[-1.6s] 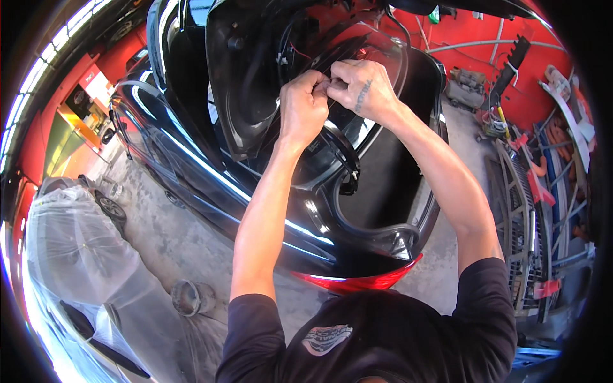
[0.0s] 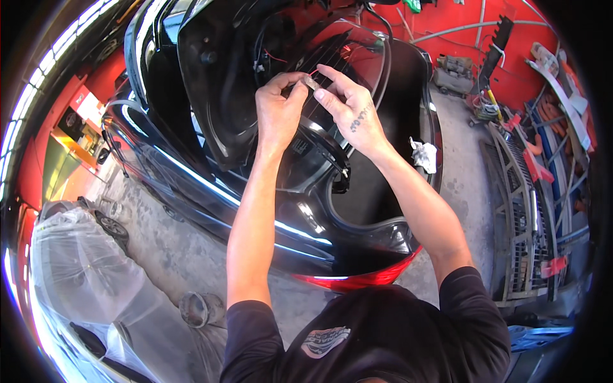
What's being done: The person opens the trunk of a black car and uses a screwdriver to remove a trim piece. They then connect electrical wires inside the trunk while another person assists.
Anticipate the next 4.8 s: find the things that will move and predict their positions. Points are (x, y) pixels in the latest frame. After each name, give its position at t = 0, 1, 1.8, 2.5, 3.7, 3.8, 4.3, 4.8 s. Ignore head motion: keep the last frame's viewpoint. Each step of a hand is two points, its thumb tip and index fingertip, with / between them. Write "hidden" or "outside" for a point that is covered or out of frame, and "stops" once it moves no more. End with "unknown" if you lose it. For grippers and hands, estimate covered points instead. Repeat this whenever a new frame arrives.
right hand: (317, 91)/(319, 70) (313, 91)/(309, 79) (315, 87)/(312, 74) (316, 86)/(311, 77) (315, 89)/(314, 75) (314, 90)/(315, 75) (329, 86)/(323, 80) (318, 95)/(315, 79)

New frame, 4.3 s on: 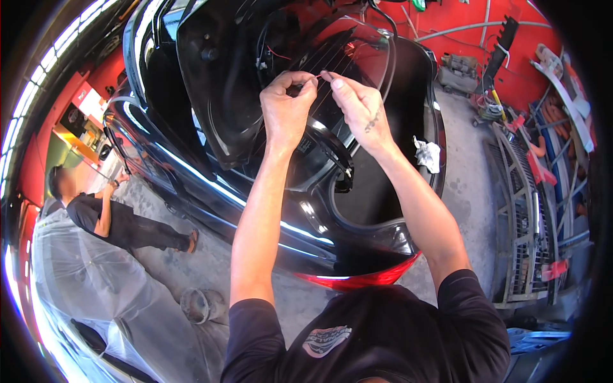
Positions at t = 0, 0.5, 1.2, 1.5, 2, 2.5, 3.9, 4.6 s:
small metal utility blade: (328, 77) (318, 82) (356, 78) (319, 82) (313, 82) (329, 74) (311, 76) (355, 67)
right hand: (335, 84)/(328, 78) (322, 93)/(320, 76) (339, 78)/(338, 62) (328, 90)/(323, 76) (320, 88)/(329, 81) (341, 81)/(332, 67) (318, 84)/(316, 70) (360, 75)/(347, 70)

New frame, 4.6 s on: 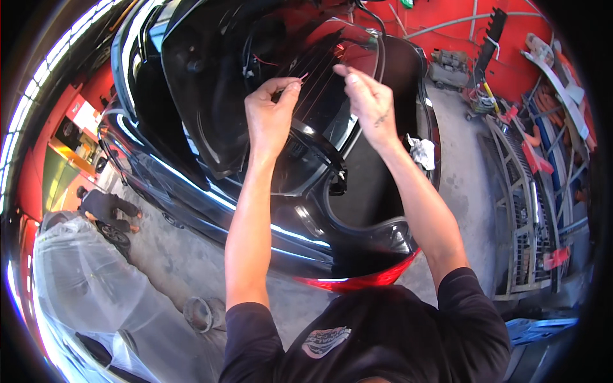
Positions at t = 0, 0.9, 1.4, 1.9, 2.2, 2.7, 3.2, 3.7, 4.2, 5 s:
small metal utility blade: (344, 70) (304, 78) (323, 74) (333, 84) (323, 80) (362, 84) (346, 74) (318, 62) (304, 47) (295, 57)
thin red and black wire: (302, 79) (295, 80) (297, 82) (305, 84) (305, 86) (306, 86) (305, 89) (277, 131) stops
short red and black wire lead: (266, 62) (266, 62) (266, 62) (266, 62) (266, 62) (266, 62) (266, 62) (266, 62) (281, 53) (288, 44)
left hand: (296, 84)/(296, 80) (290, 80)/(296, 84) (296, 85)/(298, 87) (302, 85)/(301, 87) (300, 87)/(300, 88) (299, 89)/(301, 86) (297, 89)/(300, 88) (292, 103)/(300, 85) (269, 61)/(273, 47) (281, 51)/(279, 45)
right hand: (349, 77)/(336, 73) (304, 88)/(305, 71) (306, 84)/(303, 79) (321, 86)/(323, 79) (328, 81)/(328, 76) (344, 93)/(342, 77) (326, 82)/(323, 77) (304, 69)/(299, 64) (291, 57)/(289, 56) (295, 69)/(292, 50)

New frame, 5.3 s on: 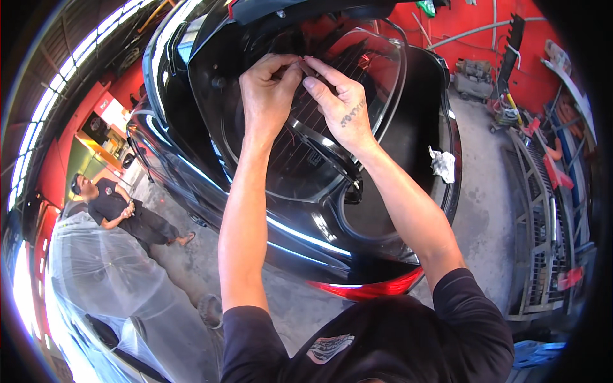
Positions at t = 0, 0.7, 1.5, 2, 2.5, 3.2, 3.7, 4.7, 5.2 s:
small metal utility blade: (308, 71) (310, 69) (305, 65) (303, 67) (301, 65) (300, 61) (298, 64) (296, 63) (293, 61)
short red and black wire lead: (300, 60) (302, 59) (299, 61) (294, 60) (294, 60) (295, 60) (292, 59) (287, 57) (286, 58)
right hand: (308, 83)/(306, 62) (308, 82)/(308, 64) (306, 76)/(306, 65) (304, 76)/(304, 62) (305, 75)/(303, 64) (302, 70)/(300, 61) stops

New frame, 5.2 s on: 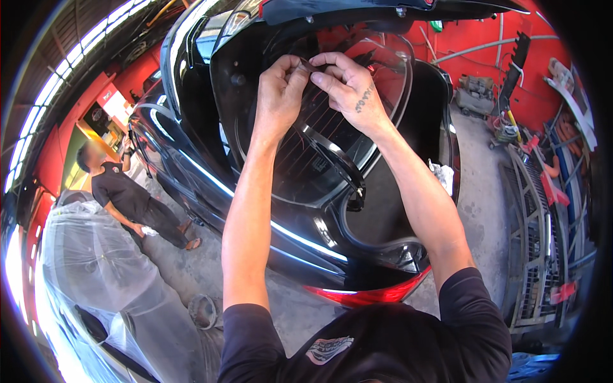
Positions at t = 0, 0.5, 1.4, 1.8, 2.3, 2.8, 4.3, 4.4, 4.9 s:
small metal utility blade: (309, 66) (320, 72) (348, 68) (332, 74) (325, 72) (324, 72) (325, 69) (325, 69) (358, 63)
short red and black wire lead: (303, 62) (314, 70) (326, 67) (325, 65) (320, 64) (318, 64) (318, 66) (318, 66) (324, 64)
left hand: (306, 68)/(310, 72) (316, 76)/(315, 72) (323, 73)/(320, 71) (319, 71)/(320, 67) (320, 69)/(322, 65) (319, 73)/(321, 69) (320, 73)/(320, 73) (320, 75)/(320, 74) (321, 68)/(322, 67)
right hand: (315, 77)/(312, 63) (327, 79)/(325, 69) (337, 70)/(333, 67) (337, 87)/(336, 71) (328, 83)/(327, 66) (327, 82)/(325, 65) (329, 81)/(329, 65) (329, 80)/(330, 65) (361, 74)/(354, 61)

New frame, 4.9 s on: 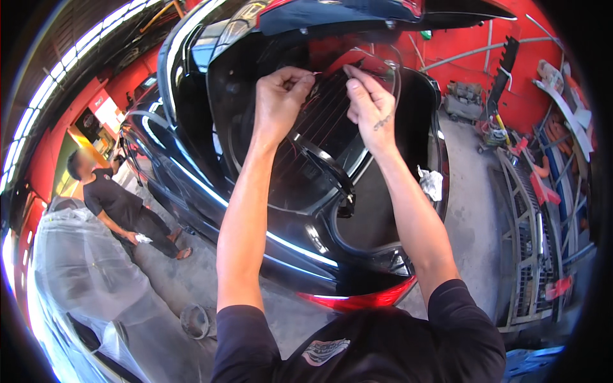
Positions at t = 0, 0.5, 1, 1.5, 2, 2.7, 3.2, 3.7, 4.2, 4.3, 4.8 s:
small metal utility blade: (349, 73) (316, 84) (309, 77) (307, 75) (310, 75) (309, 74) (334, 65) (321, 74) (383, 80) (376, 94) (345, 79)
short red and black wire lead: (315, 74) (312, 78) (304, 72) (301, 71) (302, 70) (303, 69) (314, 71) (311, 73) (314, 69) (314, 74) (321, 82)
right hand: (351, 83)/(344, 71) (320, 92)/(319, 74) (313, 88)/(309, 72) (310, 83)/(307, 73) (312, 85)/(309, 70) (312, 83)/(312, 70) (335, 74)/(331, 57) (314, 78)/(317, 71) (372, 87)/(377, 90) (368, 97)/(369, 93) (326, 86)/(326, 86)

